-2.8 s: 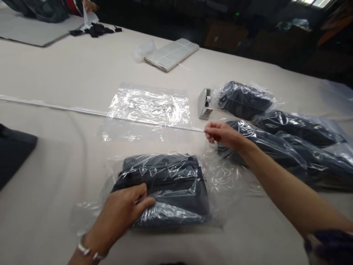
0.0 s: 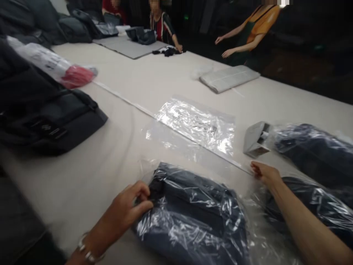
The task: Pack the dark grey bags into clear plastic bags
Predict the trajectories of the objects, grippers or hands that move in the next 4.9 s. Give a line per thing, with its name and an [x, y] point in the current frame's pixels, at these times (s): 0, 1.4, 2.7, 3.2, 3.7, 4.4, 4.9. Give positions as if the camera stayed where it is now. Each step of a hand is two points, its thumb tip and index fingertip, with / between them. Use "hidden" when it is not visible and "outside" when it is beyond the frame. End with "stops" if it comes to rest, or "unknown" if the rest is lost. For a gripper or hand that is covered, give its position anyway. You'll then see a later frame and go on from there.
dark grey bag in clear plastic bag: [193, 219] [220, 232] [193, 226] outside outside stops
dark grey bag in clear plastic bag: [314, 212] [314, 212] [314, 212] [314, 212] [314, 212] [323, 235] [234, 218]
left hand: [147, 204]/[146, 202] outside/[163, 254] [155, 192]/[163, 191] unknown

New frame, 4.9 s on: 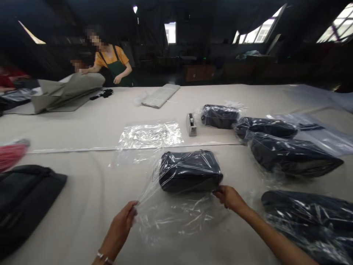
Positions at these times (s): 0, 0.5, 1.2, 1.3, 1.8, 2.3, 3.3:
dark grey bag in clear plastic bag: [190, 172] [160, 198] [150, 197] [153, 195] [152, 199] [152, 187] [154, 183]
left hand: [137, 209]/[139, 205] [101, 258]/[107, 244] [138, 203]/[135, 180] [136, 197]/[131, 177] outside outside [123, 244]/[123, 250]
right hand: [214, 192]/[217, 198] [197, 218]/[198, 222] [176, 183]/[180, 170] [174, 174]/[178, 165] [167, 171]/[173, 161] [153, 198]/[138, 194] [190, 200]/[198, 189]

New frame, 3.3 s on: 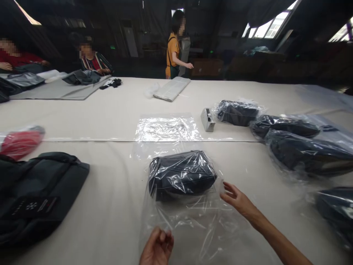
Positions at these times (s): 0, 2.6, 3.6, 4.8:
dark grey bag in clear plastic bag: [182, 175] [172, 181] [180, 190] [181, 188]
left hand: [157, 231]/[158, 236] [185, 195]/[187, 181] [141, 215]/[144, 209] [181, 220]/[189, 207]
right hand: [221, 192]/[223, 183] [204, 178]/[201, 176] [199, 163]/[198, 163] [222, 199]/[220, 183]

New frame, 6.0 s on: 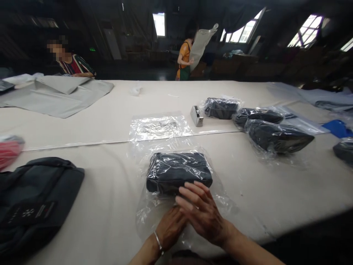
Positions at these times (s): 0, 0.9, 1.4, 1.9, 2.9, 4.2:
right hand: [187, 211]/[176, 202] [176, 174]/[164, 168] [176, 182]/[166, 171] [181, 188]/[171, 185] [217, 172]/[222, 160] [224, 204]/[220, 208]

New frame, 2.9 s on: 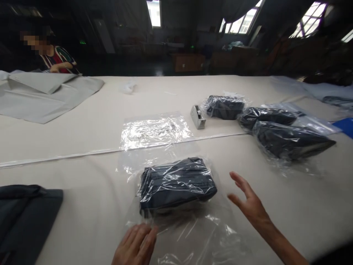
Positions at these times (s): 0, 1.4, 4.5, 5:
dark grey bag in clear plastic bag: [176, 187] [177, 183] [192, 214] [186, 197]
left hand: [149, 239]/[159, 229] [198, 202]/[207, 190] [143, 234]/[133, 221] [155, 240]/[144, 251]
right hand: [227, 193]/[232, 175] [236, 233]/[230, 234] [235, 201]/[230, 193] [219, 216]/[228, 215]

